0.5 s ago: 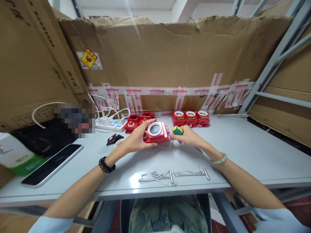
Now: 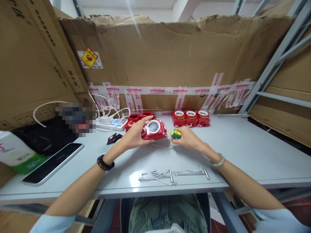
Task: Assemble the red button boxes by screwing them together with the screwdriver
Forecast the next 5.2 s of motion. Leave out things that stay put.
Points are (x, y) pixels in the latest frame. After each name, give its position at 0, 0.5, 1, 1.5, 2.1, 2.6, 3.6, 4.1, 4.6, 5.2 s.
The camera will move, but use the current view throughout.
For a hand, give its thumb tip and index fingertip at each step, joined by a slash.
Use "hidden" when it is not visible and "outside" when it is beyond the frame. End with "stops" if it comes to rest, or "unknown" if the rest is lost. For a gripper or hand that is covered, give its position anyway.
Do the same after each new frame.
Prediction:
red button box with white ring: (154, 130) (151, 128) (154, 132) (160, 142) (162, 145) (162, 144) (162, 145) (162, 145) (162, 145) (160, 148)
green and yellow screwdriver: (176, 135) (175, 148) (201, 159) (190, 141) (180, 121) (181, 122) (183, 122) (173, 122) stops
small metal hammer with chain: (171, 142) (165, 146) (187, 164) (187, 169) stops
left hand: (153, 140)/(154, 117) (151, 138)/(151, 115) (154, 142)/(155, 119) (160, 154)/(161, 129) (167, 150)/(169, 134) (166, 151)/(169, 134) (166, 151)/(168, 134) (167, 151)/(168, 135) (166, 151)/(168, 135) (177, 142)/(172, 142)
right hand: (172, 140)/(176, 141) (179, 153)/(180, 151) (209, 167)/(208, 160) (183, 141)/(185, 141) (172, 111)/(178, 113) (175, 111)/(179, 110) (177, 111)/(182, 110) (165, 117)/(169, 110) (167, 124)/(163, 109) (164, 125)/(169, 119)

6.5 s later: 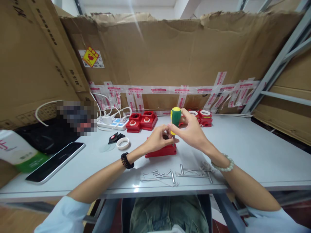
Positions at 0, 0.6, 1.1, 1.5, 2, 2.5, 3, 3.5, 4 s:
green and yellow screwdriver: (175, 121) (175, 120) (178, 118) (179, 119) (182, 117) (184, 115) stops
left hand: (179, 141)/(175, 136) (176, 146)/(174, 141) (173, 144)/(170, 144) (171, 146)/(171, 147) (174, 144)/(172, 144) (175, 142)/(170, 143) (174, 138)/(171, 140) (164, 172)/(165, 174) (167, 149)/(165, 131)
right hand: (170, 124)/(172, 119) (170, 123)/(174, 119) (173, 120)/(177, 118) (174, 121)/(177, 119) (177, 118)/(179, 115) (179, 116)/(180, 113) (180, 114)/(184, 112) (179, 115)/(181, 111) (180, 114)/(185, 99)

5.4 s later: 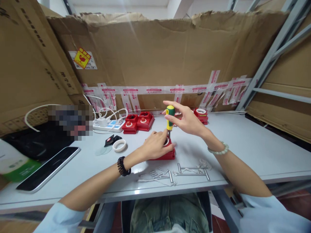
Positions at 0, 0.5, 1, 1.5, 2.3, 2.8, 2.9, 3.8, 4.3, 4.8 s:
green and yellow screwdriver: (170, 118) (172, 118) (174, 117) (173, 116) (177, 118) (176, 118) (176, 118) (180, 112) (192, 105) (186, 109)
left hand: (176, 143)/(171, 137) (174, 133)/(170, 134) (176, 132)/(171, 132) (176, 132)/(172, 129) (175, 132)/(172, 132) (176, 132)/(172, 131) (175, 133)/(173, 132) (170, 137)/(169, 138) (163, 155)/(164, 156) (153, 162)/(154, 158)
right hand: (166, 116)/(163, 104) (164, 119)/(167, 113) (167, 118)/(169, 111) (167, 117)/(171, 113) (168, 118)/(170, 113) (167, 118)/(172, 116) (167, 118)/(172, 117) (170, 116)/(178, 112) (182, 104)/(189, 101) (175, 110)/(183, 105)

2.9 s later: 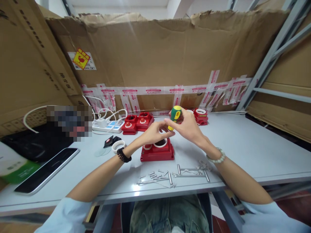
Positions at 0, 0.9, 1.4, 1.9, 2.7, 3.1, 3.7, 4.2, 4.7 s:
red button box with white ring: (158, 151) (158, 151) (158, 151) (158, 151) (158, 151) (158, 151) (158, 149) (170, 147) (170, 148)
green and yellow screwdriver: (174, 118) (178, 113) (190, 105) (184, 110) (183, 111) (182, 112) (181, 111) (166, 118) (163, 125)
left hand: (174, 133)/(172, 132) (169, 137)/(168, 139) (162, 156)/(163, 158) (152, 164)/(153, 159) (161, 174)/(166, 172) (163, 178)/(168, 172) (155, 160)/(152, 138) (167, 156)/(164, 144) (167, 155)/(164, 144)
right hand: (165, 119)/(171, 117) (168, 117)/(177, 113) (180, 104)/(188, 102) (174, 111)/(181, 106) (172, 112)/(180, 107) (172, 112)/(179, 108) (171, 111)/(180, 98) (158, 120)/(162, 107) (157, 128)/(159, 115)

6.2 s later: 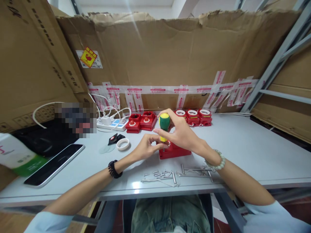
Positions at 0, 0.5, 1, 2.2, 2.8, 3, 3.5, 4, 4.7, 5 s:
green and yellow screwdriver: (164, 126) (164, 125) (166, 126) (166, 126) (167, 125) (167, 126) (167, 125) (180, 115) (171, 119) (165, 117)
left hand: (168, 145)/(167, 147) (168, 146)/(168, 145) (171, 149)/(167, 146) (170, 148)/(164, 147) (169, 146)/(167, 147) (170, 150)/(165, 146) (168, 151)/(163, 151) (163, 152)/(161, 154) (157, 153)/(158, 139) (172, 156)/(167, 140)
right hand: (155, 131)/(159, 120) (160, 132)/(161, 124) (160, 131)/(163, 127) (159, 131)/(164, 127) (160, 129)/(163, 124) (159, 129)/(163, 125) (159, 129)/(160, 123) (169, 119)/(172, 110) (162, 120)/(167, 106) (159, 117)/(162, 106)

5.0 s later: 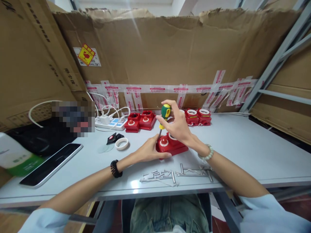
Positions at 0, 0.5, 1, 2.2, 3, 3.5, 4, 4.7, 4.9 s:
green and yellow screwdriver: (164, 116) (163, 117) (157, 118) (157, 117) (160, 118) (160, 118) (160, 118) (161, 117) (168, 111)
left hand: (171, 155)/(166, 139) (170, 154)/(166, 141) (170, 154)/(166, 140) (162, 136)/(160, 136) (163, 136)/(158, 134) (162, 137)/(161, 131) (161, 136)/(159, 136) (161, 139)/(156, 140) (159, 138)/(156, 139)
right hand: (159, 117)/(161, 105) (158, 117)/(160, 106) (151, 116)/(147, 108) (154, 118)/(153, 111) (153, 118)/(153, 111) (152, 117)/(154, 110) (150, 117)/(154, 110) (152, 114)/(156, 107) (157, 105)/(161, 100)

